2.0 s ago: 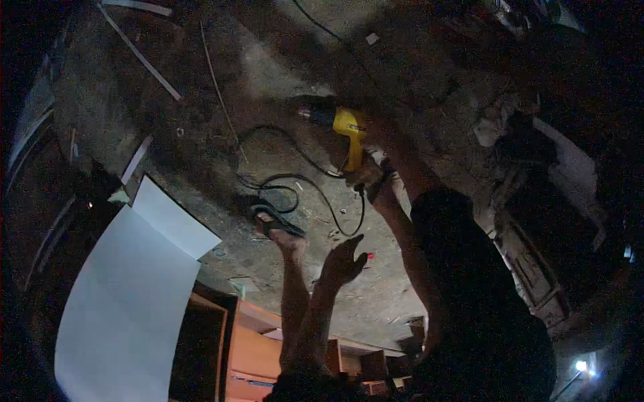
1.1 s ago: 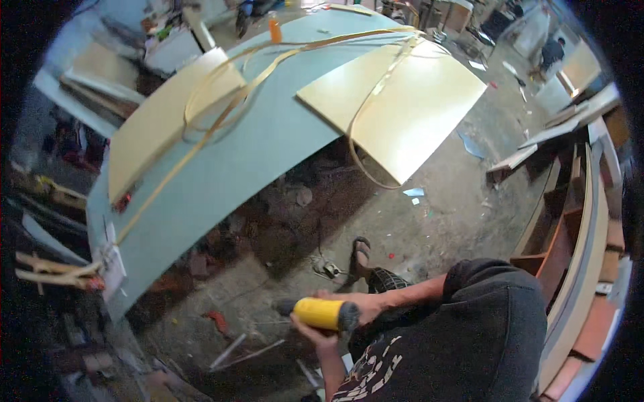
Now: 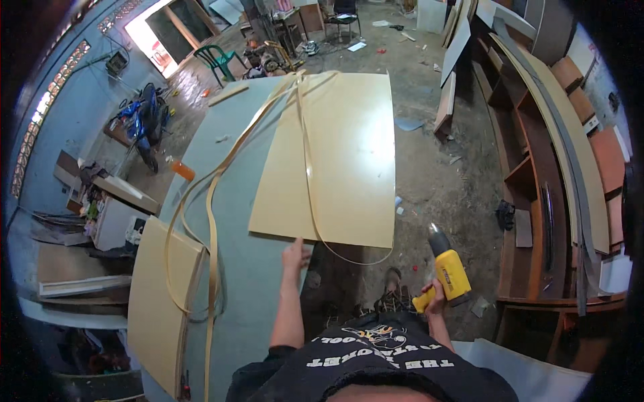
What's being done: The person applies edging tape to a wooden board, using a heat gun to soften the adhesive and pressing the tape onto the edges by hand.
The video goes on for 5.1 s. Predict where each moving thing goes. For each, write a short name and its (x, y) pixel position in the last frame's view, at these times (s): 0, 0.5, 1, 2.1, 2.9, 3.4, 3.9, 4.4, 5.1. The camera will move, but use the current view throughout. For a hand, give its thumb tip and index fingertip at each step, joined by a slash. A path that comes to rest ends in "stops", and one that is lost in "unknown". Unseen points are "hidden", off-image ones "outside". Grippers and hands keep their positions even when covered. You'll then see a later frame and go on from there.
yellow heat gun: (450, 273) (441, 272) (432, 313) (425, 248) (422, 259) (421, 259) (425, 256) (425, 256) (423, 237)
long beige edging tape: (307, 166) (303, 171) (312, 180) (317, 192) (316, 197) stops
left hand: (301, 236)/(303, 244) (322, 251)/(327, 261) (323, 249)/(323, 251) (324, 283)/(322, 280) stops
right hand: (435, 280)/(431, 284) (430, 282)/(428, 286) (418, 319)/(413, 321) (422, 263)/(418, 266) (420, 275)/(415, 276) (419, 275)/(414, 277) (421, 272)/(418, 276) (422, 270)/(418, 273) (418, 253)/(414, 255)

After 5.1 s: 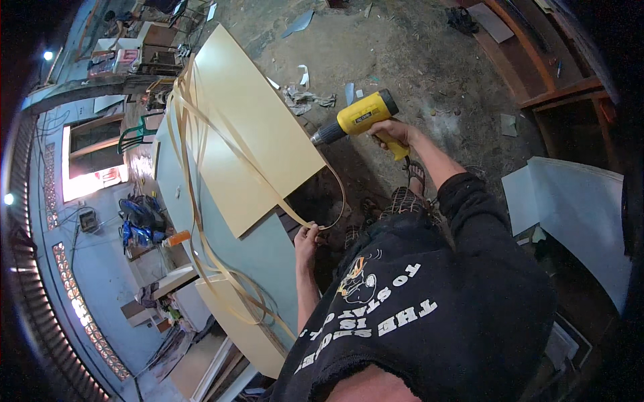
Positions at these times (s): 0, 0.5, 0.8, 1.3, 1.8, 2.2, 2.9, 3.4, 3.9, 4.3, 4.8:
yellow heat gun: (361, 115) (370, 123) (375, 131) (385, 134) (380, 134) (380, 136) (380, 138) (375, 126) (375, 118) (380, 125) (262, 266)
long beige edging tape: (252, 169) (254, 170) (249, 166) (253, 172) (248, 167) (248, 167) (250, 170) (248, 167) (248, 167) (252, 166) (249, 155)
left hand: (315, 225)/(316, 223) (315, 226)/(315, 222) (313, 225)/(315, 224) (313, 224)/(315, 223) (310, 226)/(314, 226) (309, 227)/(311, 227) (309, 228)/(312, 228) (310, 229)/(311, 228) (313, 228)/(315, 227) (315, 221)/(317, 220) (328, 210)/(328, 207)
right hand: (369, 133)/(370, 137) (378, 140)/(382, 145) (386, 144)/(387, 149) (398, 149)/(396, 151) (391, 151)/(392, 155) (390, 153)/(391, 156) (389, 155)/(392, 159) (384, 143)/(383, 147) (386, 136)/(387, 138) (399, 157)/(393, 118) (290, 261)/(257, 256)

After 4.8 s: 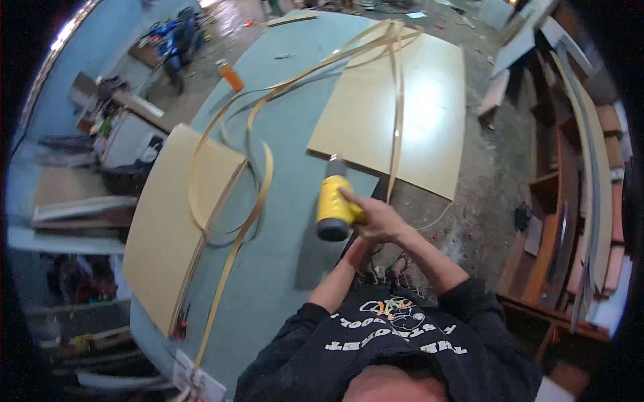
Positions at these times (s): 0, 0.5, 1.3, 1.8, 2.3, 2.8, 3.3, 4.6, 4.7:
yellow heat gun: (335, 203) (301, 208) stops
long beige edging tape: (397, 126) (385, 114) (371, 107) (374, 106) (384, 107) (381, 93) (381, 87) (402, 103) (400, 101)
large cream wooden board: (401, 111) (401, 111) (401, 111) (401, 111) (401, 111) (401, 111) (389, 87) (412, 106) (411, 100)
left hand: (396, 221)/(391, 219) (381, 217)/(380, 214) (377, 214)/(372, 212) (385, 185)/(382, 183) (377, 187)/(385, 193) (332, 235)/(334, 244) (313, 113)/(302, 118) (357, 160)/(331, 146) (360, 160)/(334, 146)
right hand: (355, 226)/(342, 190) (357, 203)/(360, 176) (432, 158)/(431, 157) (429, 174)/(421, 175) (428, 183)/(420, 182) (421, 182)/(412, 180) (426, 178)/(421, 177) (464, 162)/(457, 160) (467, 164)/(460, 161)

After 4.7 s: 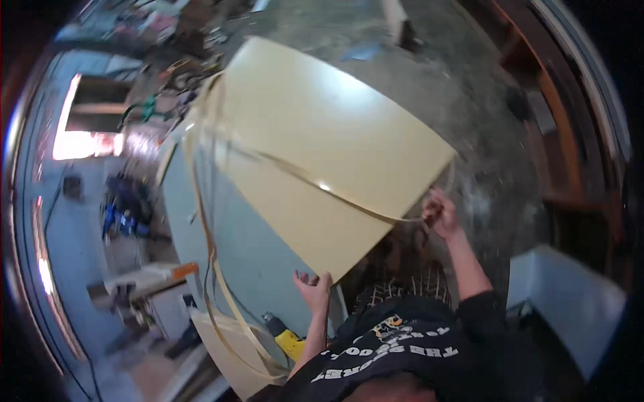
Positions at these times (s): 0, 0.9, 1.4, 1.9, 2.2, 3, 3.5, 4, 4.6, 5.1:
long beige edging tape: (312, 182) (279, 162) (226, 104) (329, 114) (289, 183) (255, 169) (222, 204) (228, 189) (193, 367) (306, 250)
large cream wooden board: (324, 151) (309, 140) (293, 144) (322, 146) stops
left hand: (325, 273)/(297, 270) (202, 146)/(179, 146) (198, 135)/(198, 131) (209, 205)/(203, 192) (242, 241)/(240, 217) (249, 238)/(244, 232) (215, 248)/(206, 245) (223, 250)/(201, 230) (188, 353)/(172, 339) (260, 379)/(244, 371)
right hand: (434, 189)/(424, 182) (440, 202)/(447, 189) (441, 205)/(449, 195) (462, 207)/(471, 202) (453, 199)/(475, 178) (271, 156)/(277, 159) unknown

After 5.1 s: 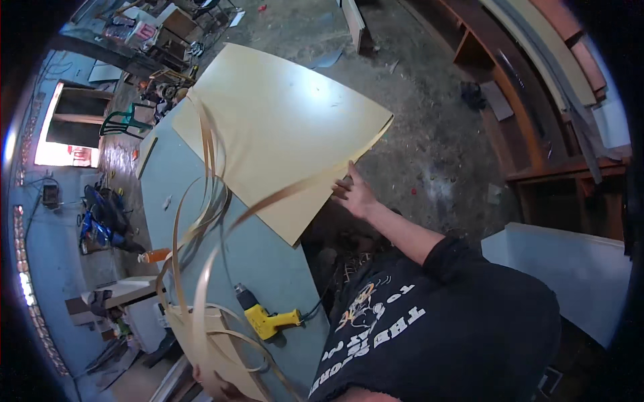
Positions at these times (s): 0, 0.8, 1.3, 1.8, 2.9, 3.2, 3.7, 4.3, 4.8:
long beige edging tape: (264, 204) (398, 255) (411, 215) (413, 189) (365, 141) (364, 139) (362, 135) (368, 134) (363, 138)
left hand: (227, 356)/(211, 347) (283, 222)/(280, 190) (381, 126)/(382, 112) (381, 106)/(369, 93) (379, 70)/(366, 81) (381, 69)/(369, 79) (381, 69)/(370, 80) (390, 80)/(380, 84) (381, 101)/(385, 90)
right hand: (351, 162)/(344, 169) (421, 182)/(417, 179) (439, 175)/(432, 173) (431, 170)/(425, 165) (362, 162)/(359, 157) (359, 155)/(356, 152) (355, 152)/(353, 147) (350, 154)/(348, 149) (342, 161)/(341, 154)

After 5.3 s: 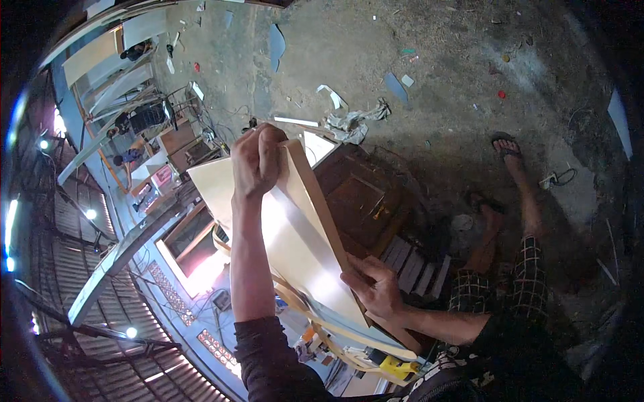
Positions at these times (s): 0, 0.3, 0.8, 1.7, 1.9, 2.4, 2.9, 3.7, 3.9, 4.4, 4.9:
long beige edging tape: (334, 239) (336, 245) (341, 257) (330, 245) (334, 246) (326, 235) (327, 232) (351, 294) (366, 304) (375, 365) (374, 350)
left hand: (260, 127)/(274, 136) (259, 123)/(274, 142) (300, 148)/(292, 147) (278, 148)/(294, 145) (279, 148)/(295, 145) (262, 151)/(276, 128) (264, 156)/(271, 134) (265, 197)/(244, 177) (307, 255)/(286, 240) (390, 322)/(368, 308) (372, 317)/(365, 313)
right hand: (343, 277)/(345, 256) (343, 278)/(345, 261) (346, 283)/(348, 269) (325, 216)/(310, 153) (338, 249)/(320, 186) (314, 155)/(313, 154) (317, 141)/(307, 143) (333, 150)/(324, 152) (338, 145)/(328, 148) (364, 257)/(370, 253) (375, 288)/(374, 276)

